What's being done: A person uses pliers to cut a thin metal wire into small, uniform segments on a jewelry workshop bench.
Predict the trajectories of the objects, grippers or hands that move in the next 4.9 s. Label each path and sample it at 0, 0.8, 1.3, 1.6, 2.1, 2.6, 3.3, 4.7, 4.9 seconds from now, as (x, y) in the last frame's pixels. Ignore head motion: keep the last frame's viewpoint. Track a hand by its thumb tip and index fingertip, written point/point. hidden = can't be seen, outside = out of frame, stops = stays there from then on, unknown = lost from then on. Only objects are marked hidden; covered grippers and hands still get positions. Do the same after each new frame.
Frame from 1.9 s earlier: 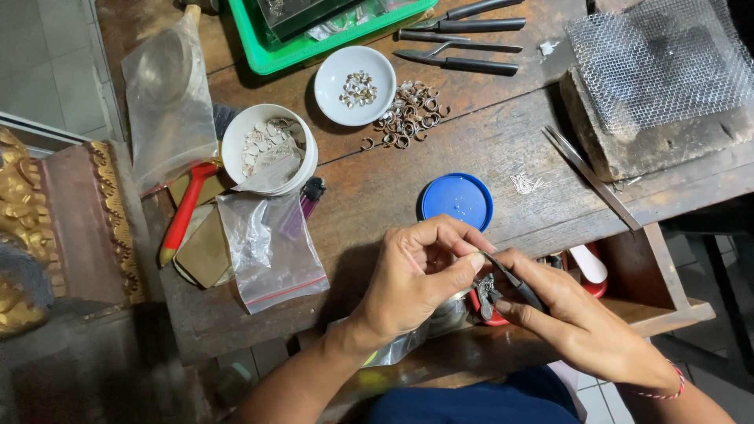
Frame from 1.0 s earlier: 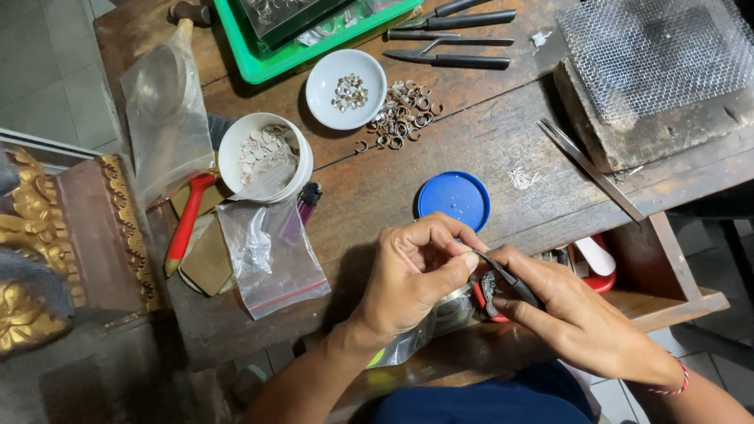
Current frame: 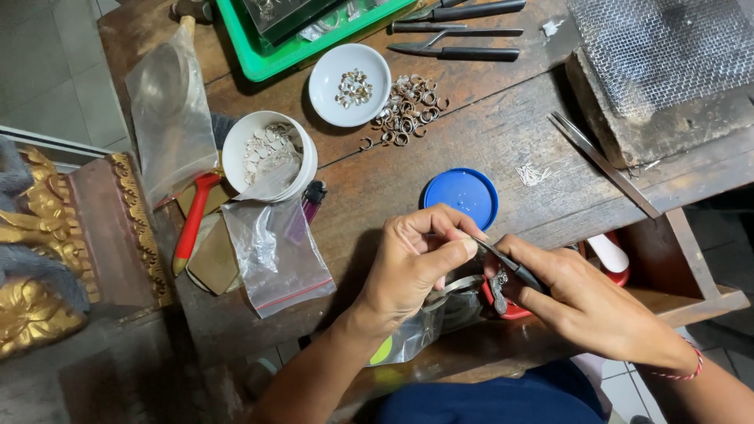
black-handled cutting pliers: (516, 269) (521, 240) (505, 249) (537, 229) (507, 288) (486, 332) (526, 262) (528, 256) (524, 270)
thin curled metal strip: (451, 287) (442, 288) (428, 291) (419, 281) (425, 296) (439, 293) (462, 225) (451, 286) (452, 288)
left hand: (474, 245)/(458, 253) (456, 231)/(451, 243) (450, 233)/(448, 243) (434, 212)/(432, 219) (431, 212)/(427, 214) (417, 210)/(414, 221) (465, 231)/(461, 238) (466, 243)/(458, 254) (465, 247)/(458, 258)
right hand: (517, 288)/(505, 286) (519, 261)/(482, 214) (520, 271)/(464, 202) (527, 245)/(493, 193) (503, 343)/(457, 306) (498, 341)/(476, 329) (501, 276)/(487, 258) (504, 271)/(495, 260) (499, 287)/(485, 275)

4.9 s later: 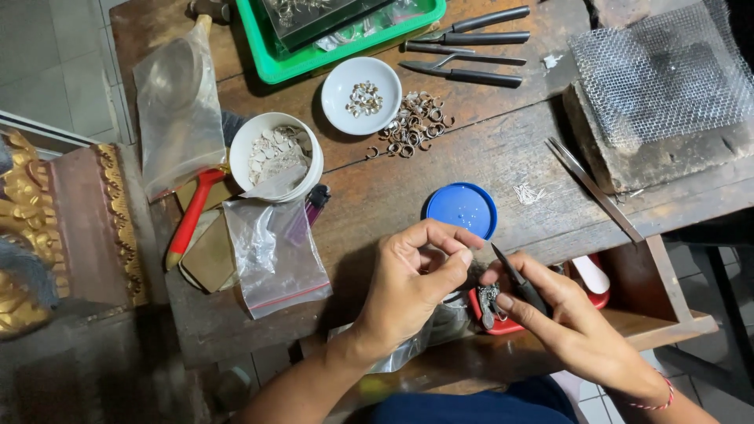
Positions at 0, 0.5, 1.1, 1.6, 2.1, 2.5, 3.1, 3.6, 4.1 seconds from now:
black-handled cutting pliers: (521, 283) (515, 298) (516, 296) (515, 295) (509, 286) (510, 284) (516, 254) (498, 260) (518, 256)
thin curled metal strip: (455, 296) (479, 263) (479, 265) (478, 264) (449, 301) (448, 300) (439, 290) (433, 290) (440, 287)
left hand: (469, 256)/(462, 266) (474, 266)/(467, 275) (477, 270)/(470, 282) (479, 274)/(465, 276) (471, 261)/(458, 267) (473, 263)/(459, 266) (453, 243)/(444, 253) (449, 242)/(440, 251) (453, 238)/(441, 247)
right hand: (496, 298)/(483, 286) (493, 313)/(484, 304) (495, 311)/(485, 300) (497, 310)/(490, 309) (502, 306)/(504, 307) (502, 303)/(498, 306) (517, 275)/(481, 223) (510, 286)/(471, 216) (500, 272)/(475, 226)

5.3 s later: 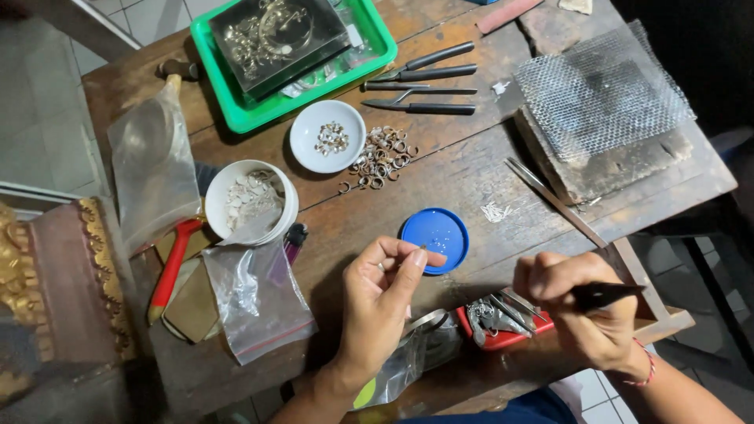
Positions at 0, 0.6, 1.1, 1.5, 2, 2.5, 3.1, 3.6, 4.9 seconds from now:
black-handled cutting pliers: (598, 294) (509, 277) (504, 305) (500, 310) (493, 311) (492, 308) (496, 311) (495, 311) (485, 298)
thin curled metal strip: (422, 320) (425, 321) (446, 275) (448, 281) (452, 286) (453, 282) (455, 288) (453, 286) (427, 330)
left hand: (419, 254)/(421, 265) (426, 266)/(426, 270) (446, 279)/(441, 285) (449, 288)/(444, 296) (451, 292)/(449, 302) (453, 291)/(449, 297) (455, 294)/(447, 303) (453, 292)/(448, 300) (443, 281)/(433, 288)
right hand: (539, 294)/(523, 288) (487, 300)/(477, 273) (482, 325)/(458, 294) (490, 329)/(468, 310) (491, 331)/(480, 323) (493, 328)/(467, 300) (496, 335)/(469, 319) (496, 334)/(460, 318) (480, 316)/(472, 324)

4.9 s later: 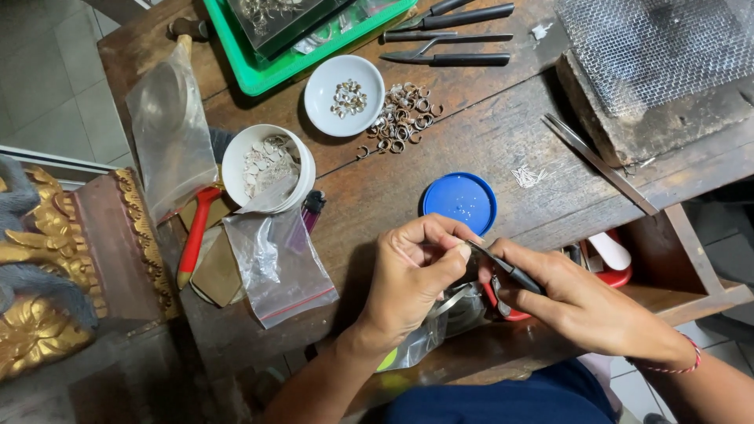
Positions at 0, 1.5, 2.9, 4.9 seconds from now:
black-handled cutting pliers: (511, 270) (530, 225) (539, 245) outside
thin curled metal strip: (448, 302) (436, 289) (439, 280) hidden
square wire mesh sheet: (656, 41) (656, 41) (656, 41) (624, 12)
left hand: (466, 251)/(455, 259) (448, 242)/(435, 247) (430, 237)/(417, 241) unknown
right hand: (505, 288)/(496, 297) (506, 242)/(476, 203) (534, 245)/(511, 236) outside

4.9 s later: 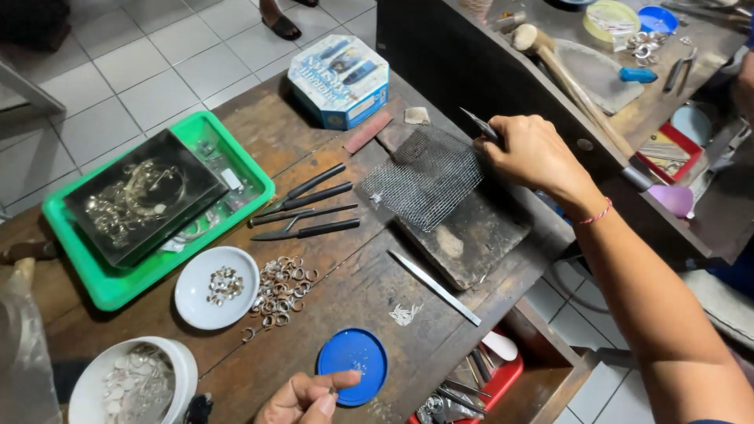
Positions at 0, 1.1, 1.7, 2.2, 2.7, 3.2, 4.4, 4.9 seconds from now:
black-handled cutting pliers: (487, 130) (452, 352) (455, 343) (457, 338) (461, 336) (464, 348) outside outside
thin curled metal strip: hidden outside (340, 395) (337, 390) (334, 385) outside outside outside
right hand: (480, 143)/(507, 156) (434, 371)/(428, 372) (431, 361)/(429, 365) (427, 360)/(435, 371) (435, 362)/(432, 364) (438, 365)/(434, 364) outside outside

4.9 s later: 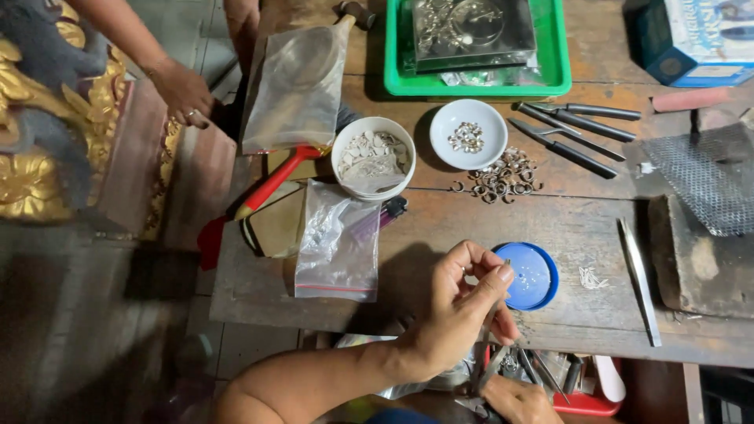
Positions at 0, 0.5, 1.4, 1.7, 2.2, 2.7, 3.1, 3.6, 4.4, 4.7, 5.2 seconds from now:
black-handled cutting pliers: (481, 409) (475, 391) (603, 359) (568, 353) (575, 364) (569, 365) (569, 357) (565, 363) (567, 366) (568, 369) (567, 363)
thin curled metal strip: (489, 330) (480, 342) (488, 322) (492, 333) (531, 295) (543, 303) (551, 311) (550, 319) (517, 364) stops
left hand: (510, 270)/(504, 275) (513, 271)/(502, 278) (524, 277)/(515, 284) (530, 291)/(521, 297) (528, 303)/(521, 306) (540, 310)/(532, 312) (545, 317)/(539, 318) (546, 326)/(541, 330) (543, 330)/(536, 332) stops
right hand: (473, 409)/(458, 393) (479, 407)/(469, 355) (607, 385)/(565, 346) (542, 356)/(533, 342) (554, 368)/(537, 332) (552, 373)/(533, 341) (559, 372)/(544, 335) (555, 375)/(535, 338) (563, 386)/(528, 349) (552, 382)/(528, 357) (556, 385)/(542, 375)

